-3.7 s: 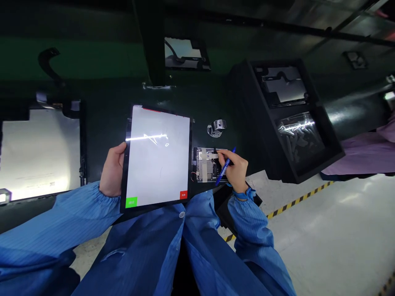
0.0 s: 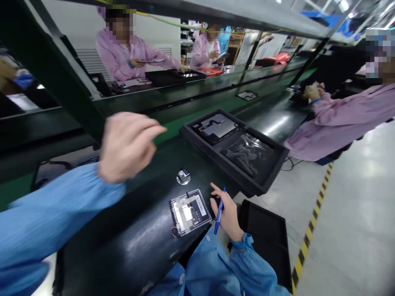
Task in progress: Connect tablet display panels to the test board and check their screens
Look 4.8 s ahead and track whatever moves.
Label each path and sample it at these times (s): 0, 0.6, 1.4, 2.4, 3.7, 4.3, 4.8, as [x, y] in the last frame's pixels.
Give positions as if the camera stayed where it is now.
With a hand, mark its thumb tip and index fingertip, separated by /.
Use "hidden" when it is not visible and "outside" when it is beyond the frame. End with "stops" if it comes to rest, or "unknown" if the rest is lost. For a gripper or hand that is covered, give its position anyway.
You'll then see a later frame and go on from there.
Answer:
tablet display panel: [248, 155] [254, 154] [126, 196] [142, 209] [133, 211] [140, 207] [140, 207]
blue marker pen: [220, 211] [265, 198] [211, 236] [166, 239] [149, 203] [187, 208] [196, 204]
small test circuit board: [190, 212] [190, 212] [189, 211] [179, 207] [179, 207] [180, 208] [183, 205]
left hand: [150, 133]/[158, 128] [248, 172]/[258, 163] [101, 232]/[94, 212] [123, 226]/[127, 206] [120, 226]/[119, 206] [163, 214]/[163, 208] [168, 211]/[169, 208]
right hand: [212, 198]/[211, 196] [257, 188]/[279, 177] [199, 226]/[196, 216] [134, 234]/[146, 237] [129, 202]/[140, 194] [167, 201]/[172, 197] [174, 197]/[184, 196]

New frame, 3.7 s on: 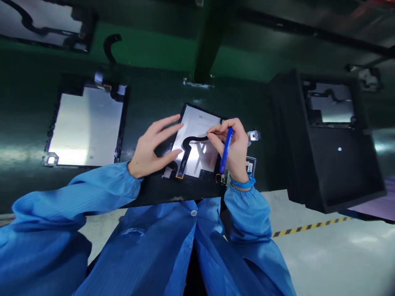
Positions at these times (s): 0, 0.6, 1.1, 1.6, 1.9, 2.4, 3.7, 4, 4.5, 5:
tablet display panel: [196, 144] [204, 144] [204, 144] [204, 144] [204, 144] [204, 144] [204, 144] [210, 152] [201, 160] [177, 145]
blue marker pen: [226, 150] [260, 182] [260, 181] [254, 177] [254, 177] [246, 176] [231, 180] [252, 189] [256, 180] [255, 181]
left hand: [185, 150]/[191, 131] [226, 168]/[227, 162] [228, 168]/[229, 165] [221, 166]/[219, 165] [221, 166]/[219, 166] [222, 166]/[218, 167] [174, 147]/[170, 137] [195, 129]/[205, 136] [176, 136]/[192, 136] [162, 125]/[169, 132]
right hand: [206, 134]/[219, 134] [241, 161]/[246, 159] [243, 159]/[247, 164] [241, 159]/[245, 164] [240, 159]/[245, 164] [231, 165]/[237, 163] [209, 187]/[223, 151] [229, 188]/[243, 148] [245, 162]/[257, 134] [252, 165]/[246, 166]

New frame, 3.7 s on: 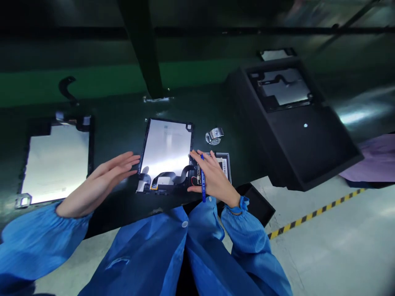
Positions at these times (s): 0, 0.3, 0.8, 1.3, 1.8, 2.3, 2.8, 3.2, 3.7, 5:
tablet display panel: [165, 156] [169, 156] [168, 165] [149, 157] [155, 160] [167, 156] [168, 156] [171, 160] [170, 157] [169, 173]
blue marker pen: [203, 178] [215, 182] [212, 172] [229, 173] [230, 173] [199, 173] [209, 170] [223, 145] [227, 191] [206, 129]
left hand: [133, 159]/[135, 151] [139, 139]/[158, 143] [138, 148]/[157, 145] [123, 141]/[139, 146] [128, 145]/[148, 147] [133, 150]/[152, 147] [133, 151]/[152, 149] [136, 154]/[155, 157] [130, 153]/[153, 153] unknown
right hand: [186, 190]/[189, 152] [193, 186]/[200, 145] [195, 158]/[204, 130] [222, 159]/[218, 161] [223, 158]/[220, 162] [186, 161]/[204, 131] [195, 154]/[210, 128] [204, 123]/[208, 131] [203, 173]/[204, 176] [189, 115]/[188, 105]

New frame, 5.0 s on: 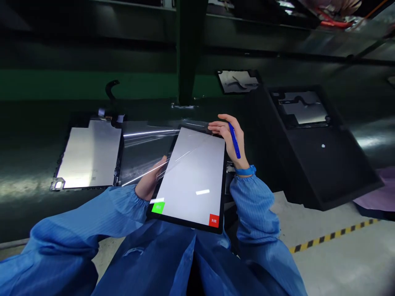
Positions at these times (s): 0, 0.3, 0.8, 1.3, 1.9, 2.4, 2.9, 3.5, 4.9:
tablet display panel: [191, 177] [192, 179] [194, 180] [190, 168] [189, 166] [181, 159] [181, 159] hidden hidden
blue marker pen: [235, 141] [230, 139] [228, 140] [245, 151] [236, 183] [238, 186] [242, 181] [237, 186] [242, 167]
right hand: [221, 126]/[219, 117] [217, 126]/[215, 120] [214, 128]/[212, 123] [221, 140]/[230, 123] [220, 169]/[216, 164] [228, 172]/[224, 171] [237, 167]/[234, 166] [230, 170]/[228, 169] [237, 154]/[239, 145]

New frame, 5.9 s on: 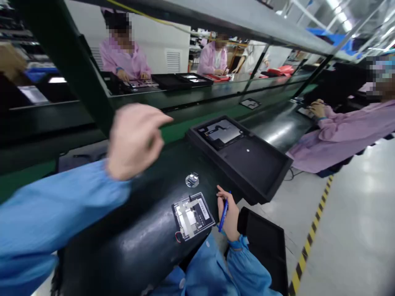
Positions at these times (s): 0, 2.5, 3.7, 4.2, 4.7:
tablet display panel: [220, 132] [230, 134] [121, 249] [118, 241] [114, 241]
blue marker pen: [223, 214] [269, 163] [179, 212] [154, 265] [152, 258]
small test circuit board: [193, 216] [193, 216] [169, 208] [170, 202] [170, 202]
left hand: [186, 140]/[188, 128] [129, 237]/[135, 181] outside/[51, 284] [86, 295]/[59, 277] outside/[63, 277]
right hand: [219, 197]/[217, 196] [252, 153]/[250, 143] [166, 215]/[160, 193] [116, 276]/[132, 269] [125, 273]/[138, 276]

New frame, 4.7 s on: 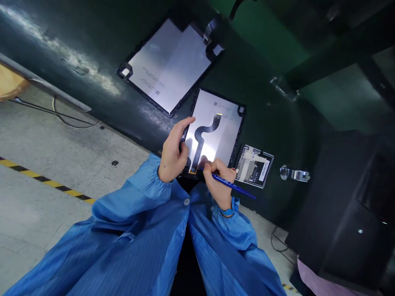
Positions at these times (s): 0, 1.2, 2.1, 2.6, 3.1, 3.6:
blue marker pen: [233, 186] [232, 139] [255, 176] [256, 175] [255, 173] [243, 177]
small test circuit board: [254, 166] [254, 166] [252, 168] [252, 169] [254, 169] [262, 172]
left hand: [185, 144]/[196, 119] [210, 140]/[216, 125] [235, 161]/[236, 160] [235, 159]/[234, 159] [234, 160]/[235, 160] [185, 164]/[182, 128]
right hand: [206, 163]/[212, 177] [218, 123]/[225, 116] [242, 166]/[245, 154] [242, 166]/[244, 155] [243, 161]/[248, 150] [221, 186]/[242, 144]

